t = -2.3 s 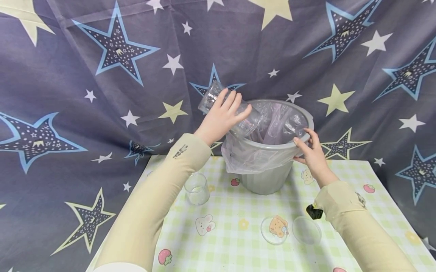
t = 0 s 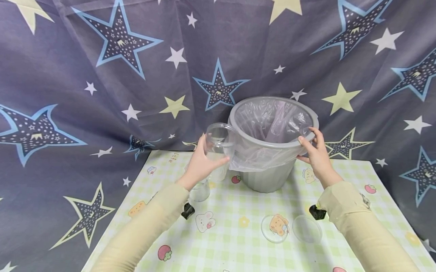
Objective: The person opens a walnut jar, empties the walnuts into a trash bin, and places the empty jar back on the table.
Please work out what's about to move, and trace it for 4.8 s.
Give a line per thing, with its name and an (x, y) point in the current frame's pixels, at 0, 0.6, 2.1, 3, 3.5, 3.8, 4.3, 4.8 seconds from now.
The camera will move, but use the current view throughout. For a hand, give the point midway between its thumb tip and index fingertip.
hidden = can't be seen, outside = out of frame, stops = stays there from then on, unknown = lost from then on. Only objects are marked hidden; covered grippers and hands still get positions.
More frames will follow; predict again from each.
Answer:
tall clear plastic jar: (219, 150) (221, 178) (228, 192) (222, 194) stops
left hand: (214, 145) (217, 169) (223, 185) (216, 190) (217, 191) (216, 192) (213, 191) (207, 188)

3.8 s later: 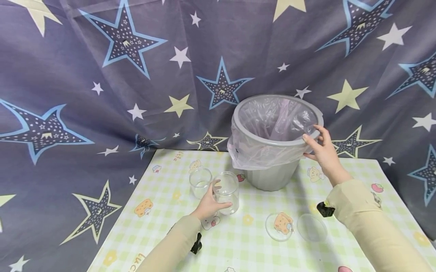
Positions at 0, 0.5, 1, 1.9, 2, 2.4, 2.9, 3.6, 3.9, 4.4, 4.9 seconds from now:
clear jar of walnuts: hidden hidden hidden (349, 209) (349, 209) (349, 209) (349, 209) (351, 208) (346, 207) (332, 203) (325, 203)
gold metal jar lid: hidden hidden hidden (353, 201) (353, 201) (353, 201) (353, 201) (357, 200) (350, 197) (333, 194) (324, 196)
left hand: (220, 190) (217, 189) (212, 187) (212, 204) (214, 208) (226, 219) (247, 221) (259, 209) (263, 212) (265, 213) (262, 209)
right hand: (302, 129) (303, 129) (304, 129) (327, 172) (333, 177) (369, 194) unknown

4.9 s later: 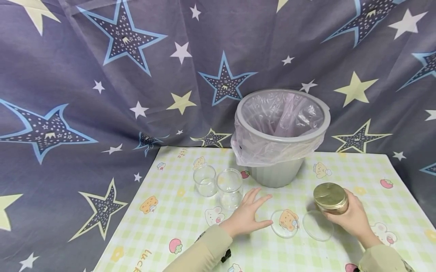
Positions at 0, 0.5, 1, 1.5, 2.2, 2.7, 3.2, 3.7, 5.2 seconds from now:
clear jar of walnuts: (332, 202) (311, 203) (290, 208) (282, 209) (278, 208) (276, 208) (276, 209) (276, 209) (272, 209)
gold metal jar lid: (330, 196) (306, 198) (285, 204) (274, 207) (271, 205) (267, 204) (267, 204) (268, 202) (260, 205)
right hand: (323, 200) (304, 202) (283, 206) (274, 208) (267, 207) (265, 207) stops

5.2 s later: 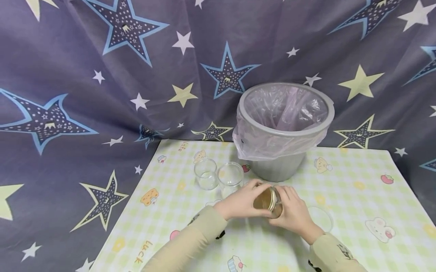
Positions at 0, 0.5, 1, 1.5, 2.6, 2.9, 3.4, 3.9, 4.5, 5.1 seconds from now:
left hand: (266, 198) (266, 207) (268, 191) (267, 206) (269, 204) (268, 202) (269, 200) (269, 205) stops

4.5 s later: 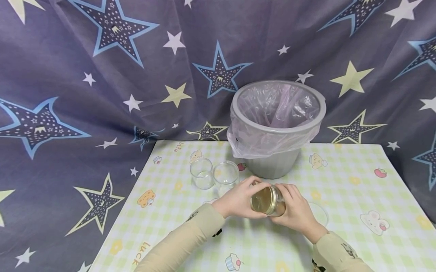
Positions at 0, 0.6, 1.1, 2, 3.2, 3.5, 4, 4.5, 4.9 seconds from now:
clear jar of walnuts: (277, 202) (278, 201) (277, 202) (282, 197) (301, 192) stops
gold metal jar lid: (263, 199) (265, 198) (262, 199) (252, 200) (251, 213) (250, 216) stops
left hand: (262, 200) (263, 203) (261, 201) (251, 199) (245, 210) (245, 212) (244, 216) (244, 217) (244, 212)
right hand: (266, 200) (267, 201) (266, 201) (274, 197) (295, 192) stops

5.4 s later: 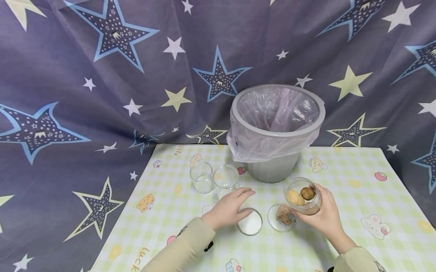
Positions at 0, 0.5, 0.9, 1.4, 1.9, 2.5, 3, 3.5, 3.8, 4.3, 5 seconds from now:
clear jar of walnuts: (303, 197) (304, 197) (304, 197) (306, 194) (317, 183) (341, 130) (329, 101) (319, 104) (319, 107) (319, 108) (315, 105)
left hand: (248, 199) (237, 164) (234, 126) (241, 118) stops
right hand: (296, 197) (297, 197) (298, 197) (299, 194) (309, 183) (330, 134) (321, 106) (313, 107) (313, 107) (312, 107) (310, 104)

